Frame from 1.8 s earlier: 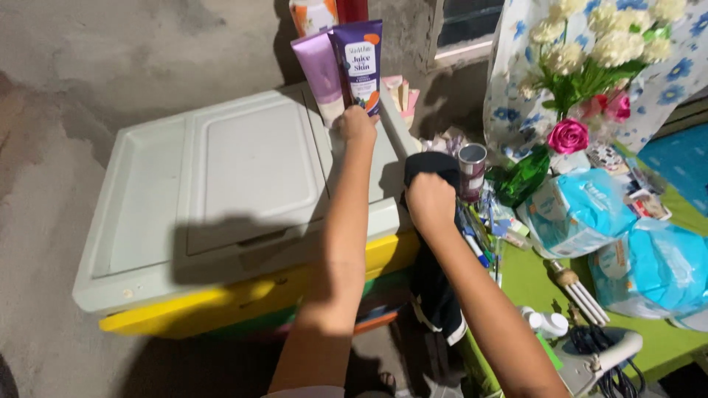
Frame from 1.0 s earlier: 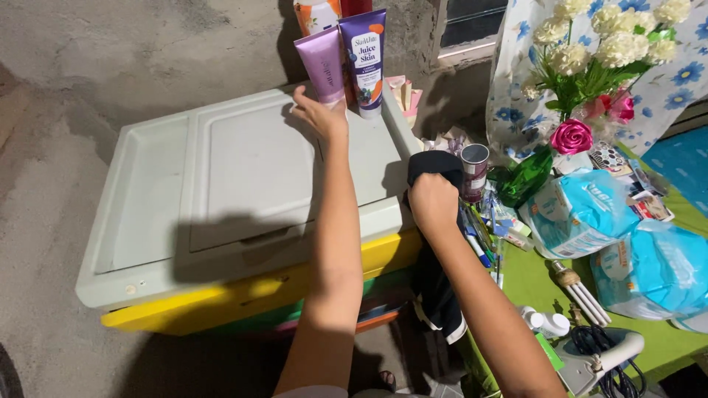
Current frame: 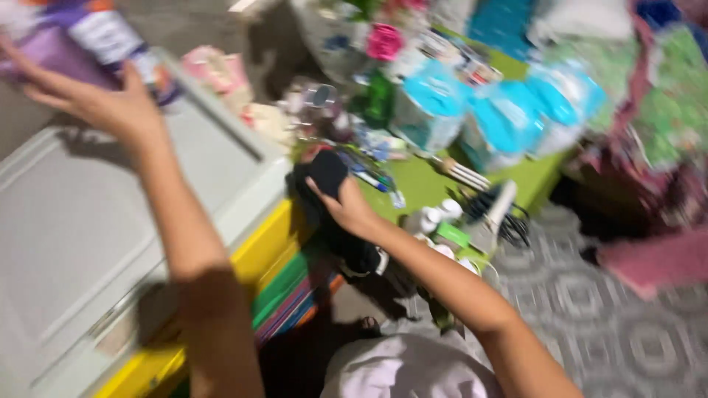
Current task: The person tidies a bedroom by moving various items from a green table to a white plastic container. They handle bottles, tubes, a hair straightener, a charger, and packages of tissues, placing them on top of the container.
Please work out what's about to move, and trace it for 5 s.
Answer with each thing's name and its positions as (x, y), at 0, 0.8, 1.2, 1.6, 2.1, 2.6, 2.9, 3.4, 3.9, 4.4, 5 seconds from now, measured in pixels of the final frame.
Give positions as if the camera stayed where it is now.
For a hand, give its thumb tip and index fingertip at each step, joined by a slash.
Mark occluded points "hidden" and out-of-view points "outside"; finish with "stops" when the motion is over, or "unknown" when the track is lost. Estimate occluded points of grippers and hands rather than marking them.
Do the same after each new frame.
black cloth with white trim: (337, 216) (592, 282) (620, 295) (586, 284) (519, 241) (525, 237) (530, 246) (543, 248) (516, 239) (527, 243) (600, 216)
white and blue clothes iron with black cord: (492, 218) (492, 218) (492, 218) (479, 204) (482, 207) (503, 212) (513, 210) (554, 208) (529, 193) (535, 194) (569, 183)
left hand: (132, 74)/(24, 67) (458, 197)/(468, 180) (475, 201)/(481, 189) (455, 197)/(473, 186) (446, 211)/(461, 187) (482, 208)/(472, 214) (482, 194)/(466, 198) (441, 125)/(434, 126) (465, 95)/(462, 85) (530, 60)/(518, 43) (497, 96)/(531, 79)
right hand: (309, 181)/(312, 173) (668, 259)/(650, 261) (687, 280)/(675, 277) (612, 257)/(607, 257) (500, 218)/(510, 228) (503, 210)/(520, 219) (525, 209)/(532, 221) (543, 216)/(543, 227) (510, 204)/(509, 217) (523, 213)/(536, 234) (626, 198)/(638, 185)

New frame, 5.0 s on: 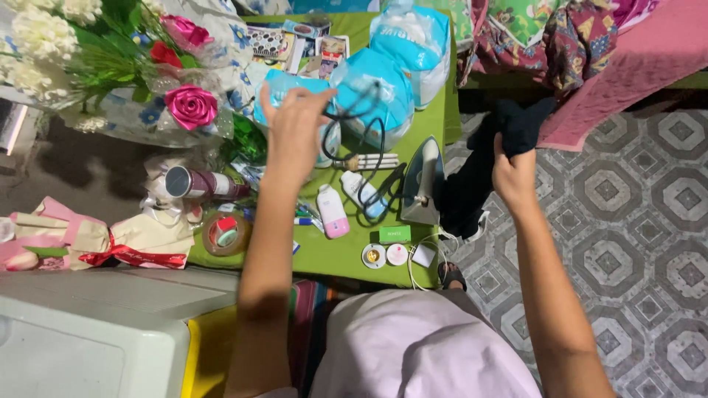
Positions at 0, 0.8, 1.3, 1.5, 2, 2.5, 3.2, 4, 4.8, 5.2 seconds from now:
black cloth with white trim: (485, 164) (437, 181) (424, 184) (431, 194) (434, 188) (441, 184) (443, 167) (444, 195) (468, 195) (452, 102)
white and blue clothes iron with black cord: (424, 180) (421, 214) (414, 222) (414, 225) (413, 222) (415, 212) (415, 217) (423, 225) (420, 194) (409, 211)
left hand: (310, 118)/(328, 85) (226, 83)/(206, 75) (353, 133)/(357, 127) (226, 91)/(237, 95) (285, 149)/(254, 113) (288, 96)/(299, 114) (243, 108)/(183, 68) (9, 17)/(15, 6) outside/(26, 120) (249, 132)/(262, 135)
right hand: (497, 134)/(500, 115) (405, 164)/(399, 132) (379, 150)/(370, 126) (397, 164)/(381, 141) (392, 146)/(385, 130) (419, 143)/(409, 138) (418, 118)/(421, 93) (407, 162)/(401, 138) (472, 169)/(487, 171) (458, 12)/(464, 8)

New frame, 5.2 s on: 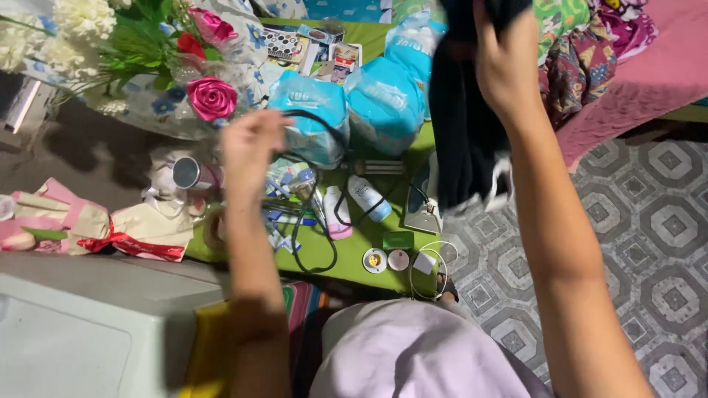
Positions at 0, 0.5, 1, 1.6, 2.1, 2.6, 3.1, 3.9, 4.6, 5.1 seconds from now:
black cloth with white trim: (470, 99) (391, 72) stops
white and blue clothes iron with black cord: (423, 201) (421, 192) (432, 184) (424, 191) (428, 184) (426, 196) (425, 200) (435, 180) (422, 196) (430, 180)
left hand: (275, 113)/(285, 118) (352, 140)/(356, 134) (338, 222)/(322, 222) (313, 218)/(319, 210) (353, 212)/(349, 160) (341, 126)/(352, 125) (204, 144)/(228, 146) (369, 167)/(375, 142) (336, 166)/(342, 162) (257, 175)/(272, 147)
right hand: (484, 13)/(489, 9) (365, 157)/(340, 114) (438, 102)/(430, 102) (414, 159)/(396, 121) (367, 175)/(358, 156) (371, 177)/(364, 136) (396, 164)/(397, 166) (375, 172)/(376, 159) (390, 150)/(382, 147) (370, 207)/(355, 191)

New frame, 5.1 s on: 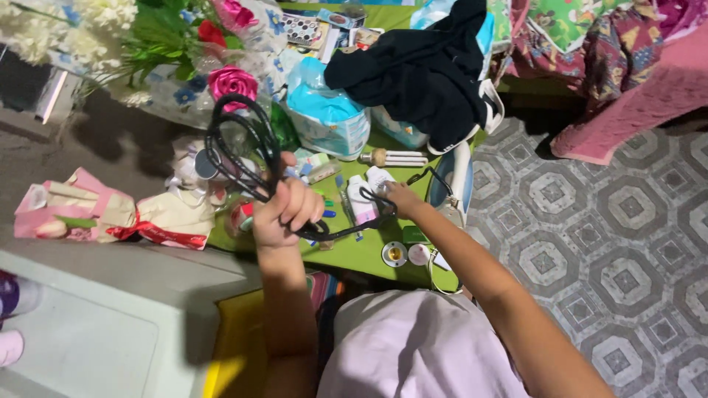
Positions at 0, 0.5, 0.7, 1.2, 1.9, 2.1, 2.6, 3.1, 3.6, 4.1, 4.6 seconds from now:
white and blue clothes iron with black cord: (454, 186) (446, 200) (444, 197) (443, 193) (445, 199) (454, 187) (451, 185) (451, 181) (450, 176) (451, 179) (452, 161)
left hand: (278, 187)/(294, 157) (345, 169)/(339, 156) (380, 170)/(372, 154) (443, 229)/(439, 215) (354, 146)/(354, 150) (325, 120)/(331, 127) (363, 123)/(333, 109) (368, 125)/(324, 101) (307, 130)/(254, 90) (399, 168)/(395, 135) (422, 161)/(432, 162)
right hand: (388, 207)/(373, 191) (406, 131)/(402, 130) (420, 110)/(417, 117) (474, 73)/(464, 80) (423, 132)/(425, 94) (405, 163)/(395, 121) (385, 189)/(366, 155) (393, 202)/(368, 169) (441, 197)/(443, 190) (450, 137)/(448, 156) (431, 142)/(429, 155)

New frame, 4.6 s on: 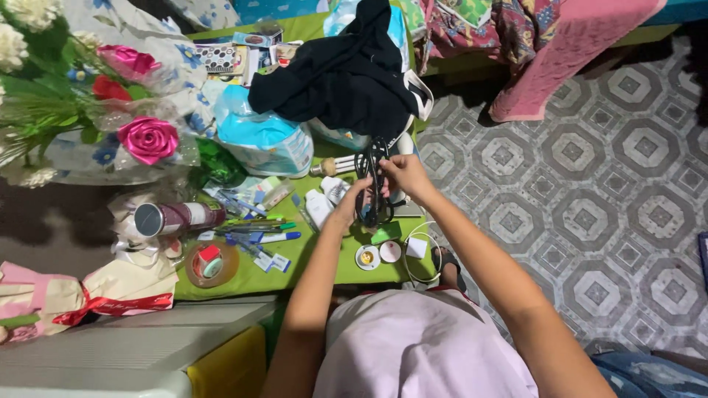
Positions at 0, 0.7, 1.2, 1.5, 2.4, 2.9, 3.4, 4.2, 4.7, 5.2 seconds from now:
white and blue clothes iron with black cord: (404, 177) (408, 176) (406, 178) (406, 175) (405, 183) (396, 187) (394, 194) outside outside outside
left hand: (375, 182)/(386, 181) (383, 185)/(390, 177) (394, 199)/(396, 202) (385, 199)/(385, 187) (413, 169)/(398, 172) (404, 179)/(387, 173) (392, 197)/(380, 180) outside outside outside
right hand: (380, 162)/(381, 175) (425, 168)/(419, 163) (411, 185)/(409, 169) (407, 185)/(411, 166) (408, 191)/(404, 175) (426, 198)/(428, 191) (435, 196)/(432, 189) outside outside outside

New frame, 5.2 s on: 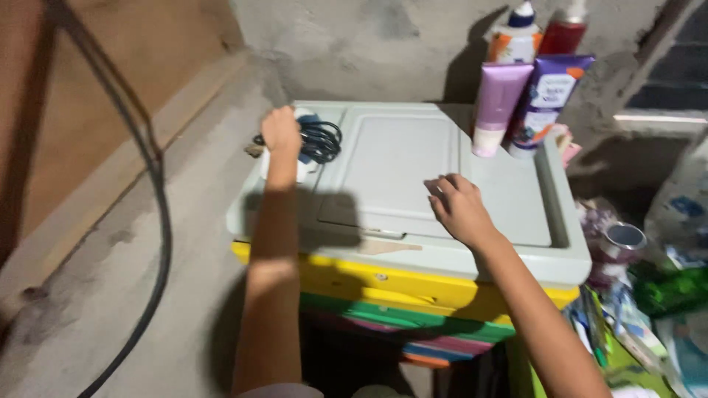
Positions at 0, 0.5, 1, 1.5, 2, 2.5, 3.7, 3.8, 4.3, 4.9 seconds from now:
white and blue clothes iron with black cord: (294, 146) (363, 169) hidden hidden hidden hidden hidden hidden hidden hidden
small white and pink bottle: (610, 365) (610, 365) (610, 365) (610, 365) (610, 365) (610, 365) (610, 365) (610, 365) (584, 359) (685, 369)
left hand: (292, 122)/(290, 117) (534, 237)/(554, 222) outside outside outside outside outside outside (639, 361)/(639, 351) outside
right hand: (433, 199)/(432, 183) (534, 240)/(541, 216) outside outside outside outside outside outside outside outside

